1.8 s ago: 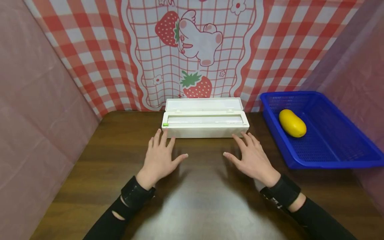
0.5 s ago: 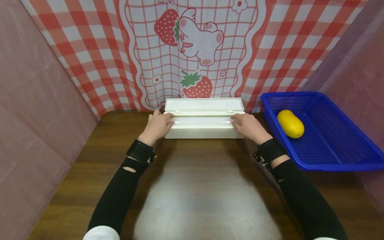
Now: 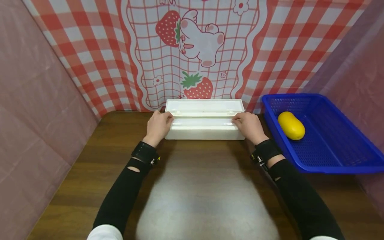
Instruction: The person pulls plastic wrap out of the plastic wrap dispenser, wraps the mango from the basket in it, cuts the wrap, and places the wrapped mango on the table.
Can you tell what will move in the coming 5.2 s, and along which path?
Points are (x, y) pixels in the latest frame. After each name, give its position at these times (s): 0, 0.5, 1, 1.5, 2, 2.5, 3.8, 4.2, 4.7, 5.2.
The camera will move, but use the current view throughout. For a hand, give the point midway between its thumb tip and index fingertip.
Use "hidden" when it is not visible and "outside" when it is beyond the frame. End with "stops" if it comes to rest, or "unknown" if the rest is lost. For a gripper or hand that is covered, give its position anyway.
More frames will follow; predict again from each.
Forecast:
sheet of clear plastic wrap: (204, 123) (204, 120) (204, 120) (205, 119) (205, 118) (205, 118) (206, 128) (208, 148) (207, 161) (207, 167)
left hand: (177, 118) (175, 115) (173, 112) (171, 113) (168, 110) (166, 108) (161, 131) (169, 155) (177, 175) (178, 179)
right hand: (235, 120) (238, 116) (241, 114) (245, 115) (249, 114) (254, 111) (261, 123) (257, 145) (246, 167) (239, 175)

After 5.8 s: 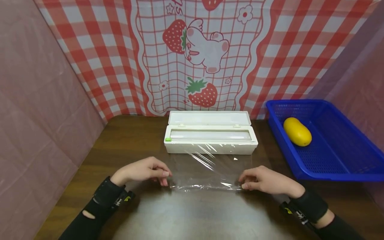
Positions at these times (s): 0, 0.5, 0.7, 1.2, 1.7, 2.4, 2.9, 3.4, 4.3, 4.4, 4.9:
sheet of clear plastic wrap: (209, 170) (212, 167) (215, 161) (219, 160) (224, 160) (225, 164) (224, 169) (224, 175) (224, 184) stops
white plastic wrap dispenser: (211, 134) (211, 134) (211, 134) (212, 133) (215, 130) (217, 128) stops
left hand: (173, 175) (179, 163) (191, 160) (210, 157) (222, 154) (228, 151) (230, 150) (229, 150) (228, 150) (226, 151) (204, 189)
right hand: (244, 185) (241, 179) (243, 175) (244, 175) (246, 180) (244, 191) (242, 203) (247, 217) (247, 238) stops

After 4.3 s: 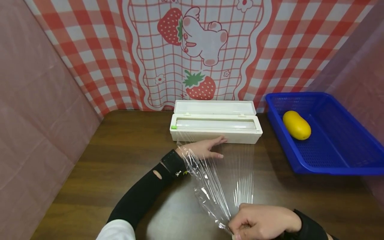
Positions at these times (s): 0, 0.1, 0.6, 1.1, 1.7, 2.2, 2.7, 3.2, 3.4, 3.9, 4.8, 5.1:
sheet of clear plastic wrap: (223, 181) (222, 181) (221, 182) (219, 181) (217, 181) (210, 181) (211, 180) (214, 181) (216, 182) (218, 184) stops
left hand: (227, 145) (225, 147) (202, 185) (188, 194) (184, 200) (160, 215) (165, 216) (166, 211) (174, 198) (188, 200) (187, 203) (187, 205)
right hand: (245, 235) (246, 235) (245, 232) (244, 232) (241, 233) (241, 232) (242, 227) (257, 227) (263, 226) (286, 148) (291, 120) (292, 123)

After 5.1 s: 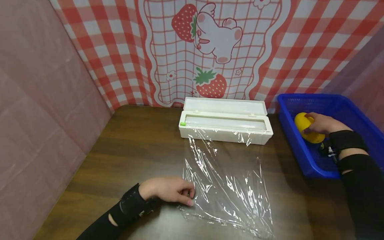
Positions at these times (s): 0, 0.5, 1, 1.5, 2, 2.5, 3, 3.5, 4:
yellow mango: (309, 128) (311, 127) (284, 120) (224, 183) (216, 190) stops
sheet of clear plastic wrap: (227, 185) (227, 184) (225, 184) (224, 180) (223, 173) (225, 172) stops
left hand: (194, 202) (194, 205) (186, 215) (184, 214) (187, 211) (201, 176) (207, 175) (210, 175) (211, 178)
right hand: (305, 125) (308, 123) (285, 123) (231, 185) (222, 194) (220, 197) (222, 197) (253, 213) (262, 217)

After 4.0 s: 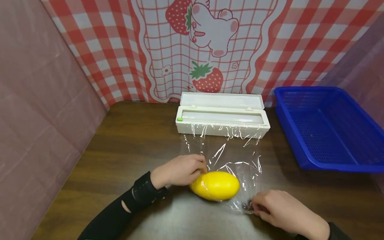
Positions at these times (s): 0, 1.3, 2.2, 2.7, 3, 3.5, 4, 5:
yellow mango: (215, 186) (216, 181) (216, 168) (216, 162) (216, 160) (217, 154) (216, 145) (214, 138)
sheet of clear plastic wrap: (224, 167) (221, 157) (219, 152) (219, 151) (218, 149) (219, 147) (217, 143) (216, 138)
left hand: (209, 173) (212, 177) (207, 168) (208, 162) (207, 157) (210, 156) (208, 142) (205, 135)
right hand: (259, 211) (226, 180) (231, 159) (232, 156) (231, 160) (231, 155) (233, 144) (231, 134)

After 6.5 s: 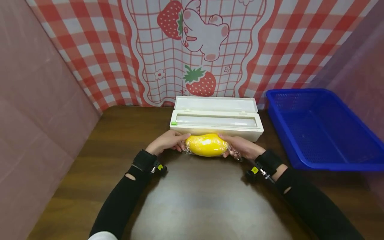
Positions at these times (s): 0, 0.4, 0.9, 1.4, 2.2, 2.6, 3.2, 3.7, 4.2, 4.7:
sheet of clear plastic wrap: (209, 145) (210, 146) (214, 146) (219, 146) (212, 146) stops
left hand: (191, 140) (192, 138) (213, 149) (212, 146) (180, 122) stops
right hand: (224, 142) (224, 143) (226, 144) (239, 134) (175, 129) (177, 130) (178, 129) (182, 128) (192, 129) (193, 128)

